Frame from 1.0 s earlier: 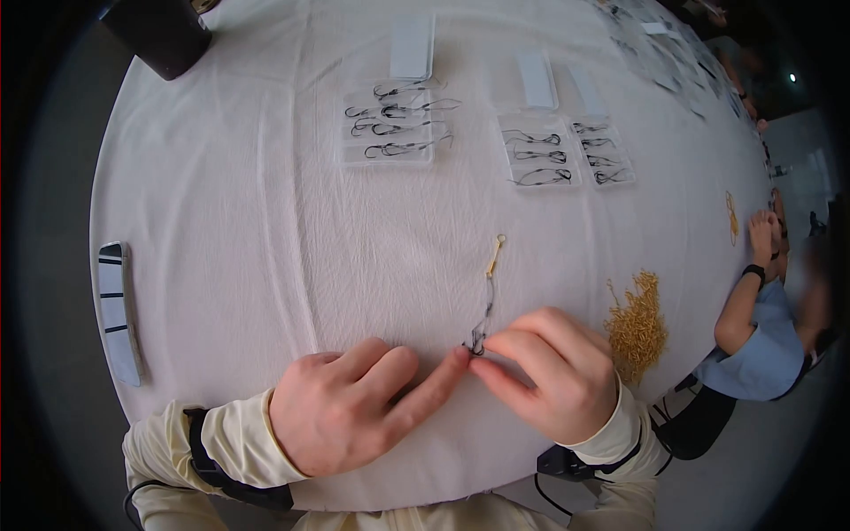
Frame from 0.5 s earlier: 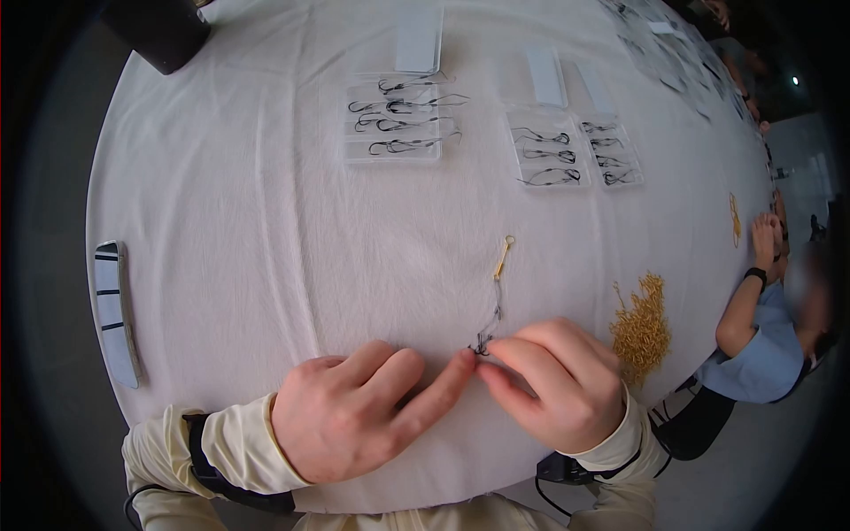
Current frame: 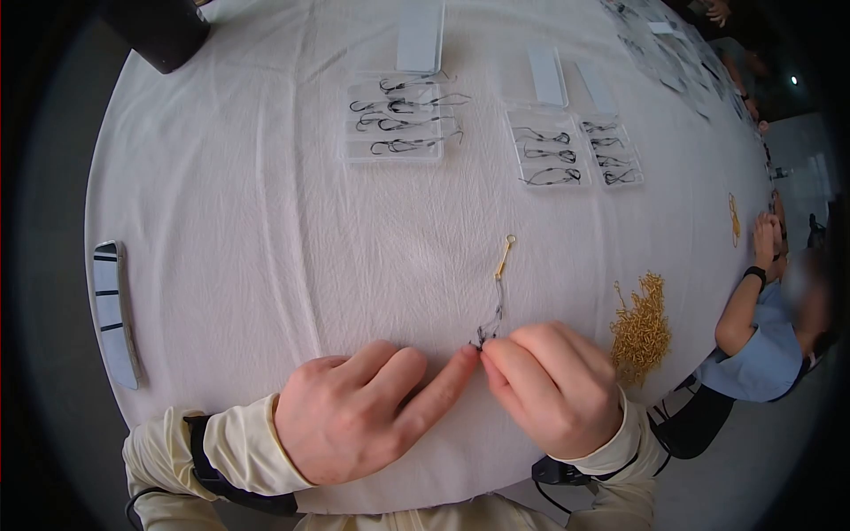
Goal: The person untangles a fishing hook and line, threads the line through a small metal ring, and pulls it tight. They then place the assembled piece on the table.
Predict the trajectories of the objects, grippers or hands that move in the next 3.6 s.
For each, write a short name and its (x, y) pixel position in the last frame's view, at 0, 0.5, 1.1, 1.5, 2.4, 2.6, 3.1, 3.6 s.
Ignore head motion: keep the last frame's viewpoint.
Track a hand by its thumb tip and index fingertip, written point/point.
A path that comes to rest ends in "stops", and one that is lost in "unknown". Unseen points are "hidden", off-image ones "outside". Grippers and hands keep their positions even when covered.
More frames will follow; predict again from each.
black double fishing hook rig with gold swivel: (499, 297) (502, 297) (502, 298) (500, 298) (500, 300) (498, 303) (499, 308) (507, 313)
left hand: (402, 408)/(470, 348) (405, 404)/(468, 354) (404, 407)/(468, 356) (406, 406)/(467, 361) (404, 404)/(465, 364) (404, 405)/(465, 365) (402, 410)/(445, 379) (400, 410)/(438, 379)
right hand: (506, 361)/(508, 348) (501, 370)/(514, 352) (501, 362)/(508, 347) (500, 355)/(514, 346) (513, 354)/(515, 345) (511, 355)/(508, 346) (505, 369)/(510, 361) (532, 368)/(542, 361)

